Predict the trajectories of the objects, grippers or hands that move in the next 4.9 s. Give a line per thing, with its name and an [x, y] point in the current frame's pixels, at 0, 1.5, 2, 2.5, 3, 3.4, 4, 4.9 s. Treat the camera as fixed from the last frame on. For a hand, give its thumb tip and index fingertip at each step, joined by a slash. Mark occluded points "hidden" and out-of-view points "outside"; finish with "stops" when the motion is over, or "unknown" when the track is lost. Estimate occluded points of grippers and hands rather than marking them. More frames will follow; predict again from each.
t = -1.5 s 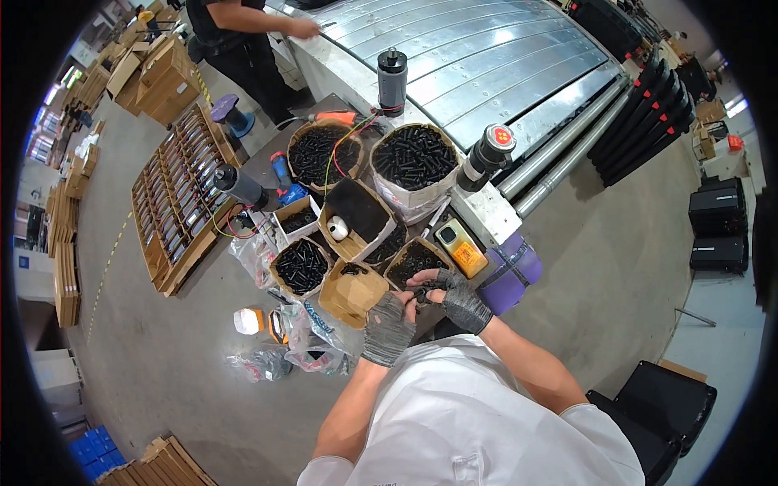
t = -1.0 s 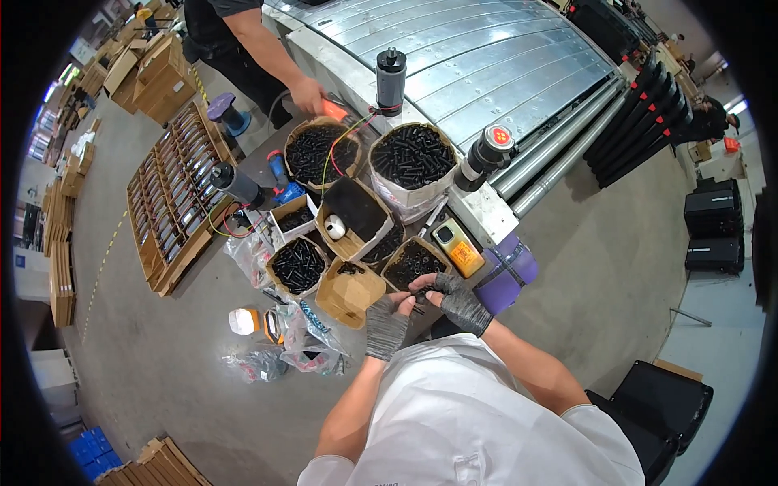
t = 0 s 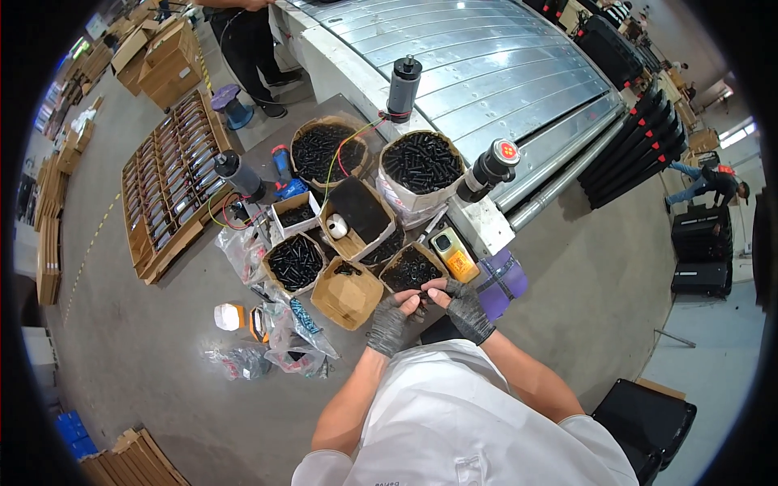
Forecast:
handful of black screws: [416, 301] [404, 301] [410, 298] [410, 308] [374, 323] [371, 337] [378, 328] [394, 302]
left hand: [417, 299]/[420, 293] [402, 298]/[401, 289] [408, 297]/[407, 289] [407, 305]/[406, 298] [372, 325]/[370, 316] [368, 339]/[366, 331] [375, 329]/[373, 322] [390, 302]/[390, 293]
right hand: [432, 292]/[426, 289] [444, 298]/[433, 285] [435, 298]/[429, 286] [427, 311]/[421, 305] [430, 284]/[422, 270] [412, 305]/[404, 298] [413, 285]/[409, 281] [435, 282]/[425, 271]

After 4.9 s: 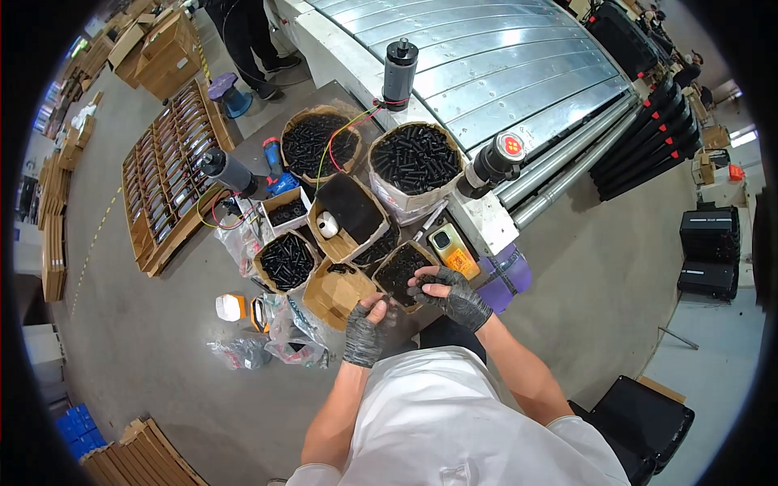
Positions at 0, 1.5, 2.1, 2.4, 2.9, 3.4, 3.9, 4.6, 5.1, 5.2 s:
handful of black screws: [385, 305] [407, 288] [395, 298] [357, 291] hidden hidden hidden hidden hidden hidden
handful of black washers: [418, 289] [424, 291] [393, 296] [380, 298] [413, 305] [419, 299] [433, 300] [424, 308] hidden hidden
left hand: [381, 305]/[382, 296] [404, 287]/[404, 279] [400, 305]/[396, 287] [359, 294]/[356, 285] [356, 272]/[342, 265] [334, 284]/[322, 274] [296, 268]/[292, 263] [298, 265]/[292, 266] [380, 324]/[377, 322] [388, 326]/[382, 321]
right hand: [429, 286]/[418, 274] [421, 289]/[422, 286] [404, 294]/[405, 290] [374, 285]/[374, 284] [411, 288]/[407, 292] [424, 284]/[419, 285] [438, 288]/[433, 289] [431, 293]/[425, 295] [389, 322]/[385, 316] [394, 320]/[390, 313]

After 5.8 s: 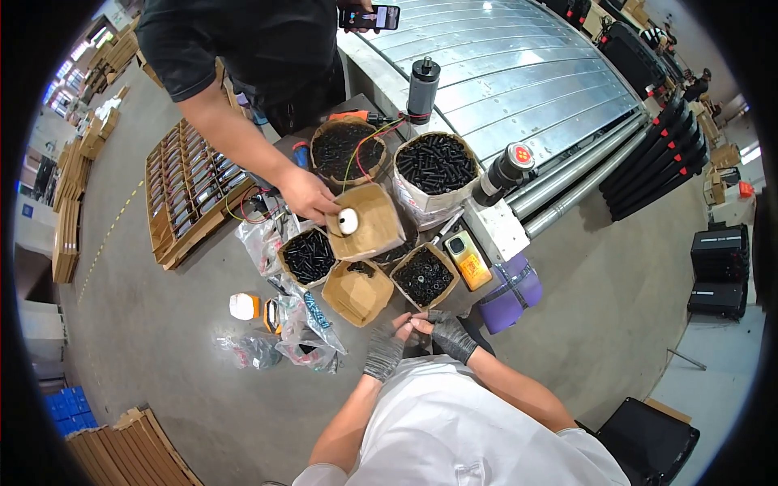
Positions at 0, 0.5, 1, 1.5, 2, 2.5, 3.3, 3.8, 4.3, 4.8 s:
handful of black screws: [408, 322] [395, 318] [403, 304] [417, 303] [423, 310] [427, 313] [409, 300] [412, 297] [422, 294] [407, 301]
left hand: [412, 324]/[411, 314] [393, 316]/[394, 309] [402, 302]/[404, 299] [411, 306]/[413, 298] [418, 308]/[423, 305] [424, 313]/[427, 310] [403, 302]/[403, 293] [408, 297]/[408, 289] [419, 294]/[419, 288] [397, 296]/[399, 287]
right hand: [417, 321]/[411, 321] [448, 300]/[429, 298] [448, 300]/[430, 294] [442, 302]/[433, 303] [440, 304]/[432, 302] [441, 303]/[432, 301] [449, 292]/[435, 283] [443, 286]/[433, 289] [435, 288]/[431, 290] [456, 284]/[434, 279]

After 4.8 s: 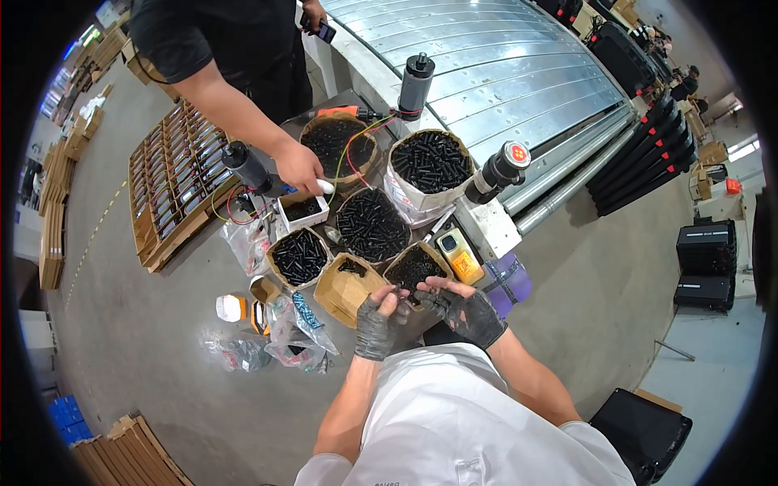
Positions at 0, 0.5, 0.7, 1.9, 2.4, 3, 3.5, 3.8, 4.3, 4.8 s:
handful of black screws: [402, 299] [398, 300] [398, 301] [386, 309] [398, 292] [412, 290] [416, 288] [418, 286] [421, 293] [431, 293]
left hand: [392, 294]/[393, 285] [391, 299]/[393, 290] [392, 300]/[395, 291] [380, 311]/[383, 305] [392, 292]/[394, 286] [407, 289]/[409, 282] [411, 287]/[413, 280] [412, 284]/[415, 277] [413, 290]/[418, 284] [424, 294]/[428, 288]
right hand: [452, 282]/[430, 277] [436, 283]/[428, 276] [431, 276]/[429, 272] [420, 275]/[419, 272] [430, 281]/[426, 279] [423, 289]/[426, 286] [428, 289]/[431, 285] [430, 283]/[432, 282] [443, 270]/[445, 268] [439, 280]/[443, 274]

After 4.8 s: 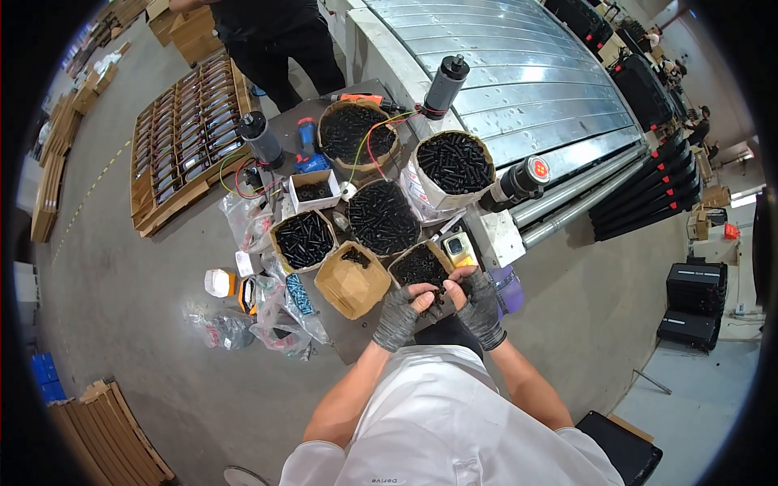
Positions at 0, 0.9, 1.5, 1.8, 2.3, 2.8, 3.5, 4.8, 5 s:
shallow brown cardboard box: [353, 279] [353, 279] [353, 279] [351, 279] [353, 278] [372, 222] [374, 207] hidden hidden
handful of black screws: [436, 295] [415, 288] hidden hidden hidden hidden hidden hidden hidden
left hand: [430, 295]/[434, 289] [411, 289]/[415, 282] [379, 291]/[377, 278] [341, 298]/[324, 295] [341, 304]/[328, 288] [341, 246]/[331, 229] [412, 308]/[406, 310] [688, 215]/[687, 213] [699, 200]/[699, 195]
right hand: [448, 283]/[453, 277] [423, 293]/[421, 284] [408, 278]/[407, 271] [367, 271]/[365, 265] [372, 258]/[365, 254] [480, 326]/[480, 322] [517, 350]/[514, 352] [604, 332]/[600, 335] [618, 325]/[615, 324]

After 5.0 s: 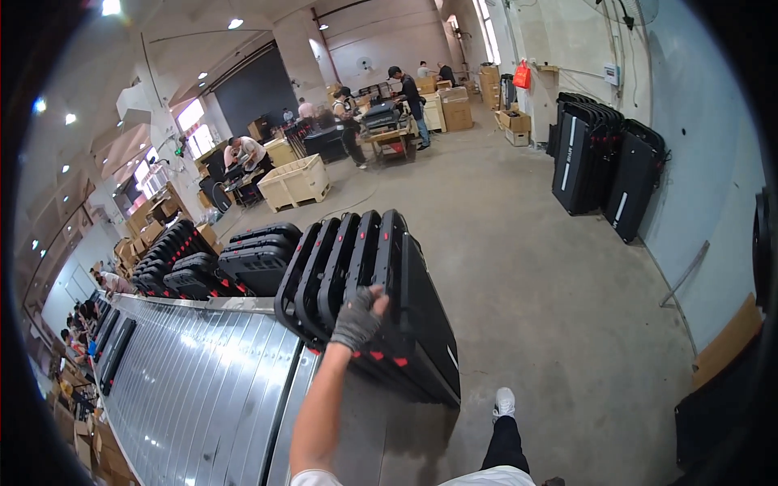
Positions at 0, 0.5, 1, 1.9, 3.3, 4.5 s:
black treadmill deck: [421, 306] [409, 315] [439, 348] [424, 457] outside [159, 438]
left hand: [384, 301]/[378, 290] [394, 227]/[390, 228] [435, 257]/[419, 244] outside outside outside
right hand: [552, 477]/[547, 482] [533, 317]/[533, 320] [436, 268]/[430, 264] [463, 392]/[446, 383] [211, 437]/[212, 424] [229, 414]/[229, 419]

